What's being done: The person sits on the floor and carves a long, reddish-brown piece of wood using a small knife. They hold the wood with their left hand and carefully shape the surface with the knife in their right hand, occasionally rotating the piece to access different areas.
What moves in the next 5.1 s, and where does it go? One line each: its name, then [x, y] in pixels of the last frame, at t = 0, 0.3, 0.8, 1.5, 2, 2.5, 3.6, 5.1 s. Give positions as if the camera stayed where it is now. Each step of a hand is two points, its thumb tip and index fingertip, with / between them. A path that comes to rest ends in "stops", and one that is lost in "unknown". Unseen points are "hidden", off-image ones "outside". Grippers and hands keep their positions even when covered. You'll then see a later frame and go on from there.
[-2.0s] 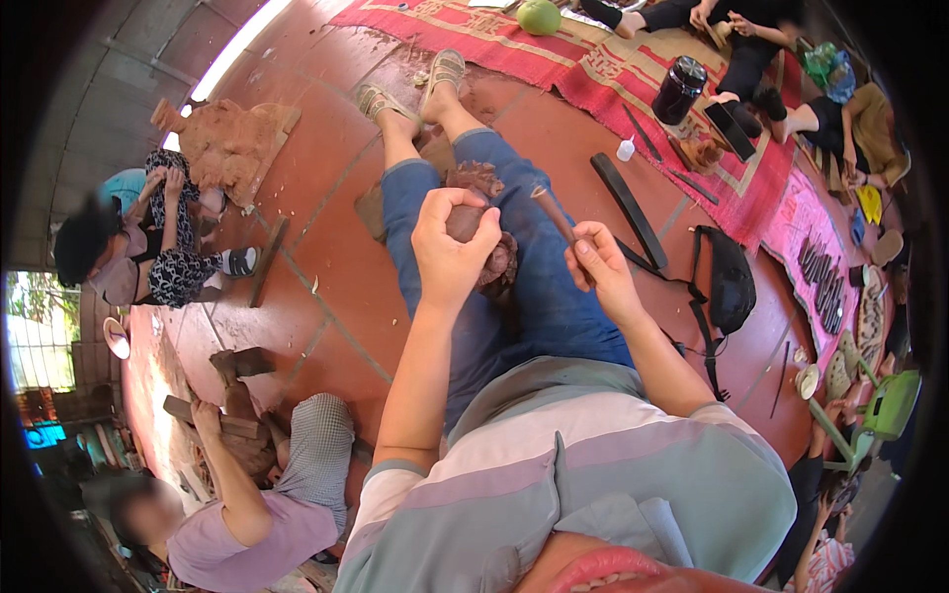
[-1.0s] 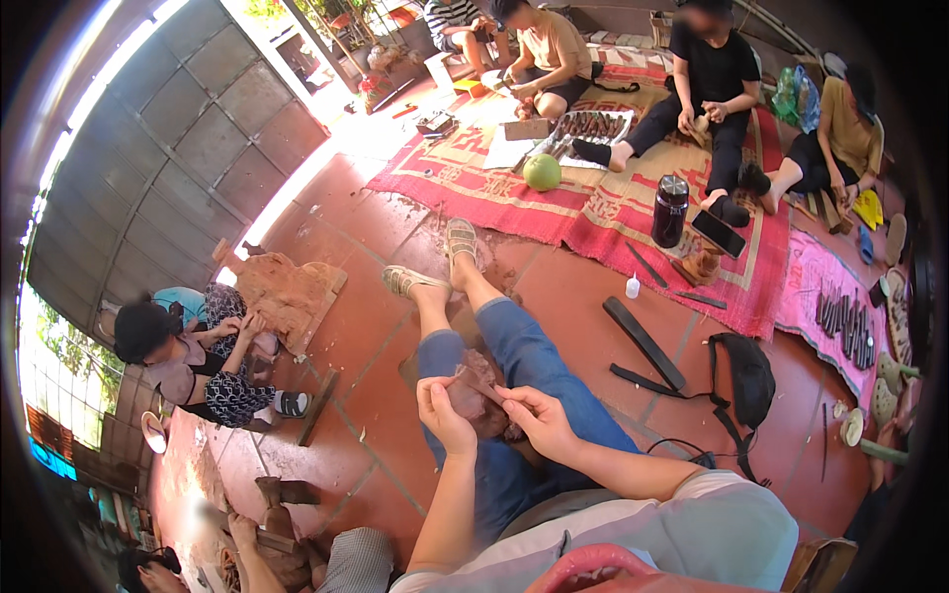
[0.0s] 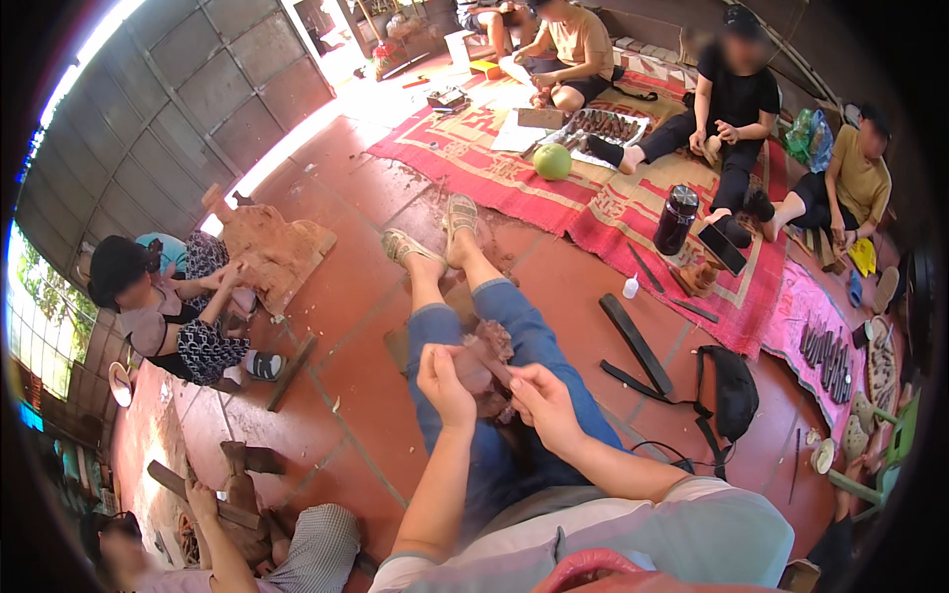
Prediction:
small brown knife-like carving tool: [491, 360] [498, 363] [477, 345] [480, 348] [479, 392] [489, 352] [500, 348] [500, 421]
left hand: [438, 350]/[458, 361] [445, 350]/[466, 351] [439, 353]/[448, 319] [440, 352]/[460, 326] [428, 341]/[450, 316] [452, 355]/[464, 333] [434, 349]/[450, 324] [417, 344]/[437, 321]
right hand: [515, 381]/[505, 373] [517, 379]/[511, 377] [506, 367]/[501, 368] [510, 368]/[510, 375] [504, 407]/[495, 398] [512, 372]/[506, 368] [525, 382]/[519, 383] [532, 434]/[525, 425]

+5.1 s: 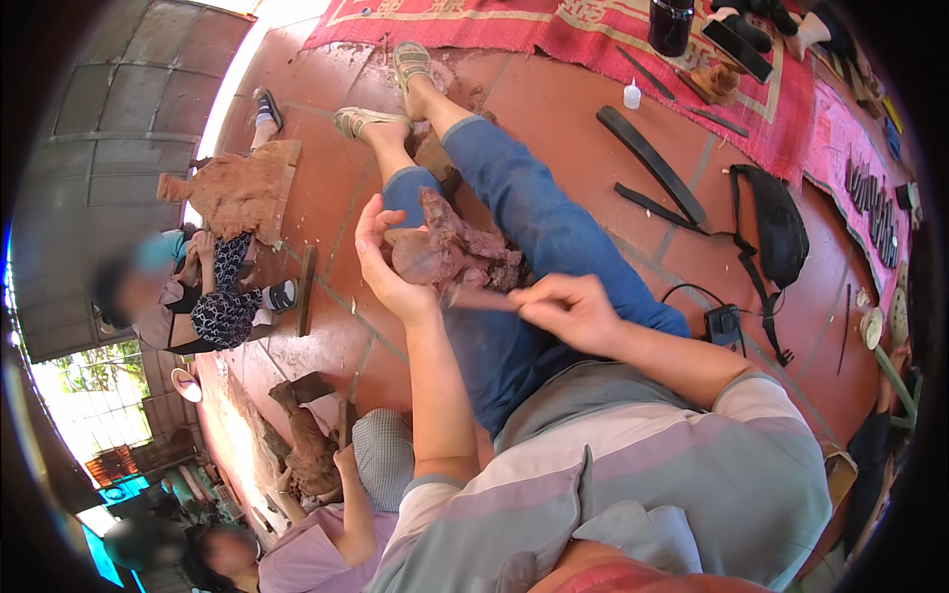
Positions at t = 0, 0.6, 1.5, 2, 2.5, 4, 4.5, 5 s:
small brown knife-like carving tool: [483, 299] [453, 224] [433, 218] [421, 223] [410, 226] [415, 188] [432, 186] [423, 209]
left hand: [356, 242]/[378, 202] [378, 243]/[396, 212] [381, 251]/[427, 238] [367, 255]/[414, 238] [368, 254]/[400, 244] [399, 221]/[429, 215] [397, 221]/[427, 214] [387, 228]/[418, 217]
right hand: [526, 308]/[515, 298] [485, 237]/[483, 233] [476, 232]/[480, 234] [469, 239]/[470, 237] [451, 233]/[451, 238] [480, 194]/[466, 171] [481, 183]/[482, 176] [474, 200]/[474, 184]

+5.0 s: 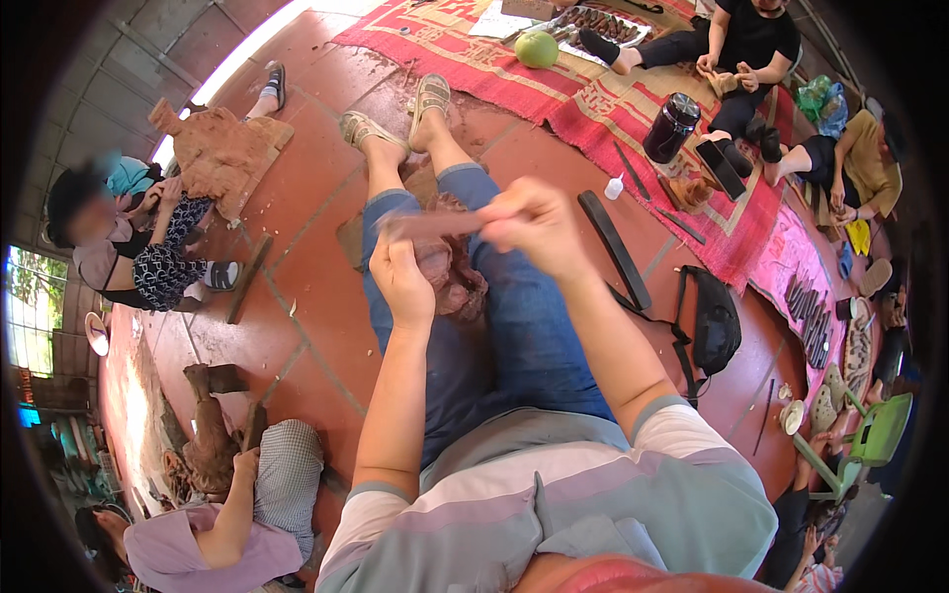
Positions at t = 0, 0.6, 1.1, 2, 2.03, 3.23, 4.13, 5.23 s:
reddish-brown wooden carving: [449, 273] [451, 260] [457, 253] [461, 256] [464, 259] [436, 266] [425, 262] [435, 261]
small brown knife-like carving tool: [436, 224] [485, 232] [530, 225] [487, 206] [490, 206] [459, 180] [399, 193] [493, 183]
left hand: [391, 230]/[421, 231] [394, 220]/[427, 222] [407, 223]/[435, 224] [430, 227]/[432, 215] [442, 228]/[438, 216] [375, 232]/[392, 209] [367, 234]/[388, 209] [363, 230]/[381, 208]
right hand: [485, 231]/[491, 217] [517, 250]/[521, 247] [558, 240]/[562, 247] [524, 212]/[526, 212] [530, 212]/[531, 212] [511, 220]/[507, 201] [472, 240]/[464, 215] [504, 229]/[493, 211]

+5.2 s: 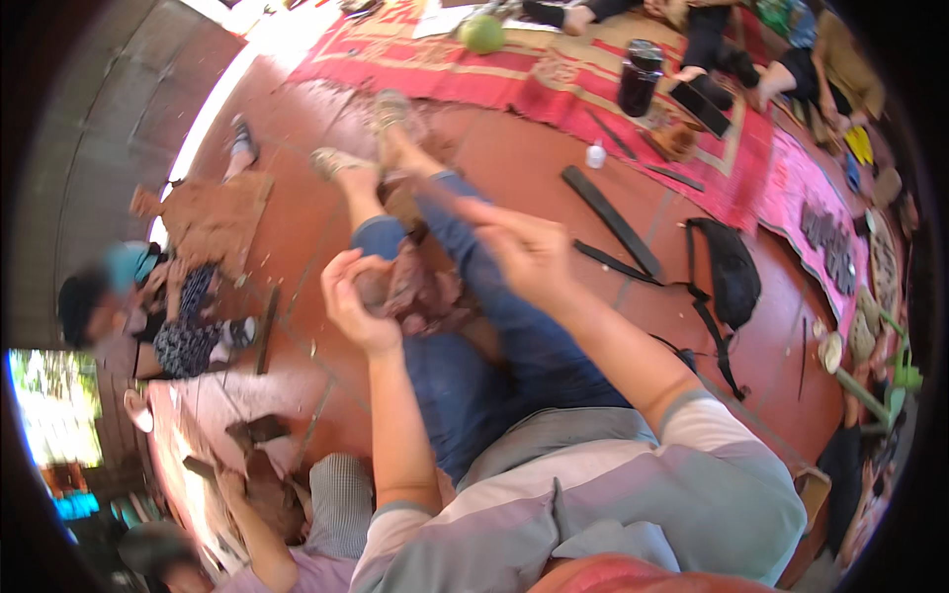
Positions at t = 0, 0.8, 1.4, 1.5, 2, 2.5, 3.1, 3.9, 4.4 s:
reddish-brown wooden carving: [415, 291] [422, 283] [415, 287] [418, 280] [417, 284] [413, 286] [418, 283] [432, 271] [442, 270]
small brown knife-like carving tool: [449, 199] [421, 230] [438, 258] [467, 258] [474, 223] [444, 210] [402, 236] [559, 219] [525, 186]
left hand: [337, 282]/[350, 253] [359, 263]/[364, 250] [352, 266]/[367, 249] [352, 265]/[370, 247] [349, 263]/[365, 244] [345, 270]/[365, 253] [350, 269]/[373, 254] [366, 276]/[359, 245] [493, 369]/[495, 351]
right hand: [472, 242]/[457, 227] [462, 252]/[455, 242] [459, 272]/[455, 266] [489, 265]/[486, 262] [489, 250]/[486, 246] [472, 238]/[468, 225] [444, 260]/[436, 245] [580, 244]/[572, 237] [545, 219]/[528, 199]

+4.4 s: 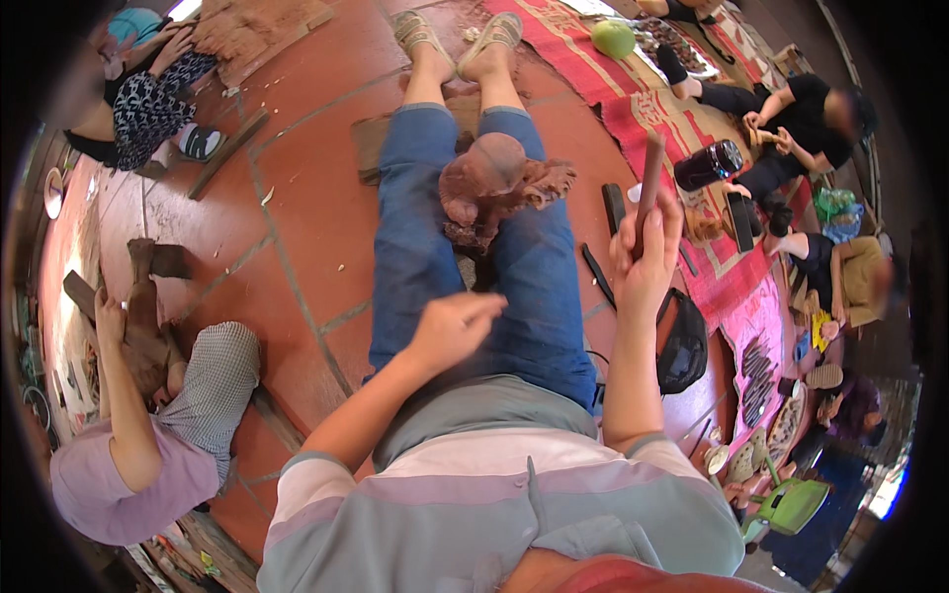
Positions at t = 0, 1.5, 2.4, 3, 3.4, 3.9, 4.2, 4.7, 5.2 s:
reddish-brown wooden carving: [492, 190] [423, 167] [411, 159] [404, 171] [415, 171] [413, 170] [413, 166] [413, 175] [405, 181]
small brown knife-like carving tool: [649, 181] [584, 231] [479, 209] [515, 157] [493, 153] [512, 152] [507, 159] [493, 155] [523, 167]
left hand: [483, 310]/[493, 293] [392, 64]/[389, 63] [360, 68]/[362, 78] [363, 82]/[356, 92] [377, 94]/[372, 99] [346, 93]/[341, 103] [340, 89]/[335, 100] [331, 94]/[325, 106] [314, 97]/[310, 112]
right hand: [648, 215]/[641, 191] [598, 260]/[592, 243] [489, 241]/[489, 216] [520, 186]/[509, 177] [500, 181]/[493, 175] [504, 175]/[499, 169] [503, 181]/[496, 176] [493, 176]/[489, 178] [523, 196]/[521, 177]

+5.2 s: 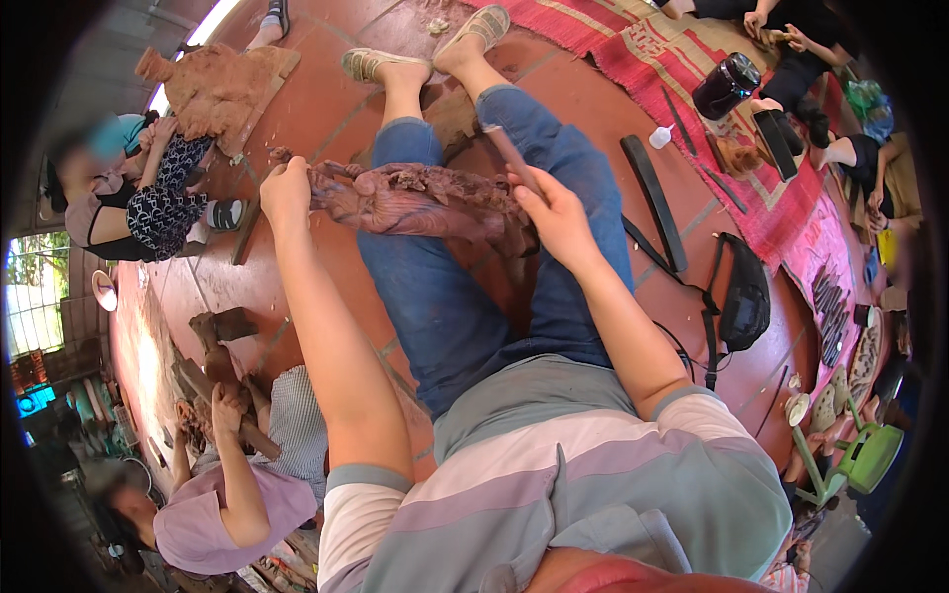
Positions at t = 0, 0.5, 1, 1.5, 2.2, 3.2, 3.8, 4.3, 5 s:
reddish-brown wooden carving: [415, 200] [413, 187] [422, 185] [438, 201] [449, 236] [449, 247] stops
small brown knife-like carving tool: [513, 159] [518, 221] [610, 174] [592, 193] [552, 234] [496, 227] [561, 226] [529, 231] [506, 230]
left hand: [295, 163]/[300, 173] [302, 166]/[308, 175] [325, 171]/[329, 179] [330, 189]/[339, 199] [321, 235]/[333, 238] [323, 247]/[342, 254] stops
right hand: [521, 190]/[516, 168] [519, 259]/[508, 239] [601, 186]/[598, 177] [598, 205]/[588, 199] [585, 254]/[574, 227] [534, 239]/[515, 225] [591, 237]/[572, 220] [544, 241]/[532, 227] [537, 243]/[523, 228]

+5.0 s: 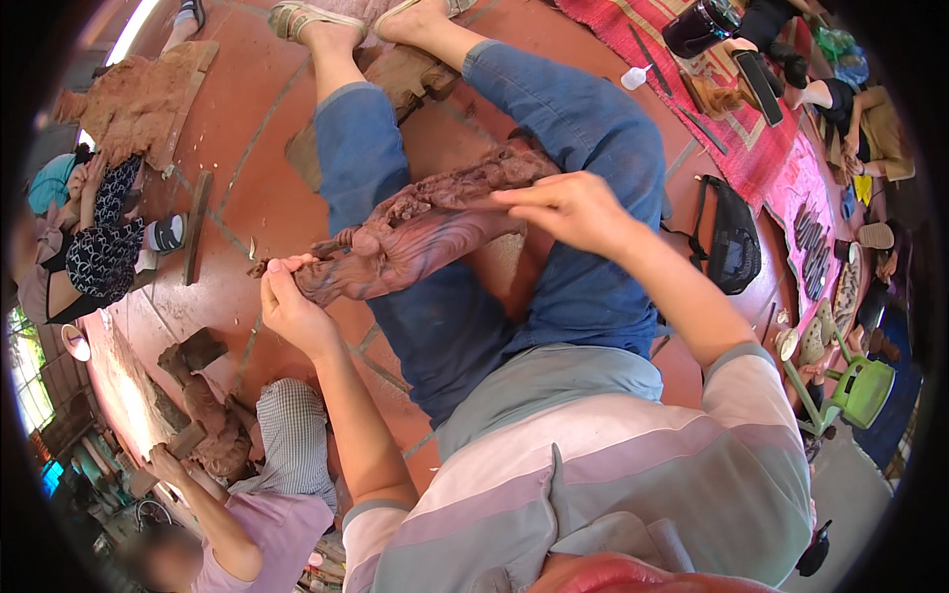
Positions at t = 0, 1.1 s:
small brown knife-like carving tool: [482, 203] [437, 227]
right hand: [520, 215]/[501, 198] [484, 234]/[480, 220]

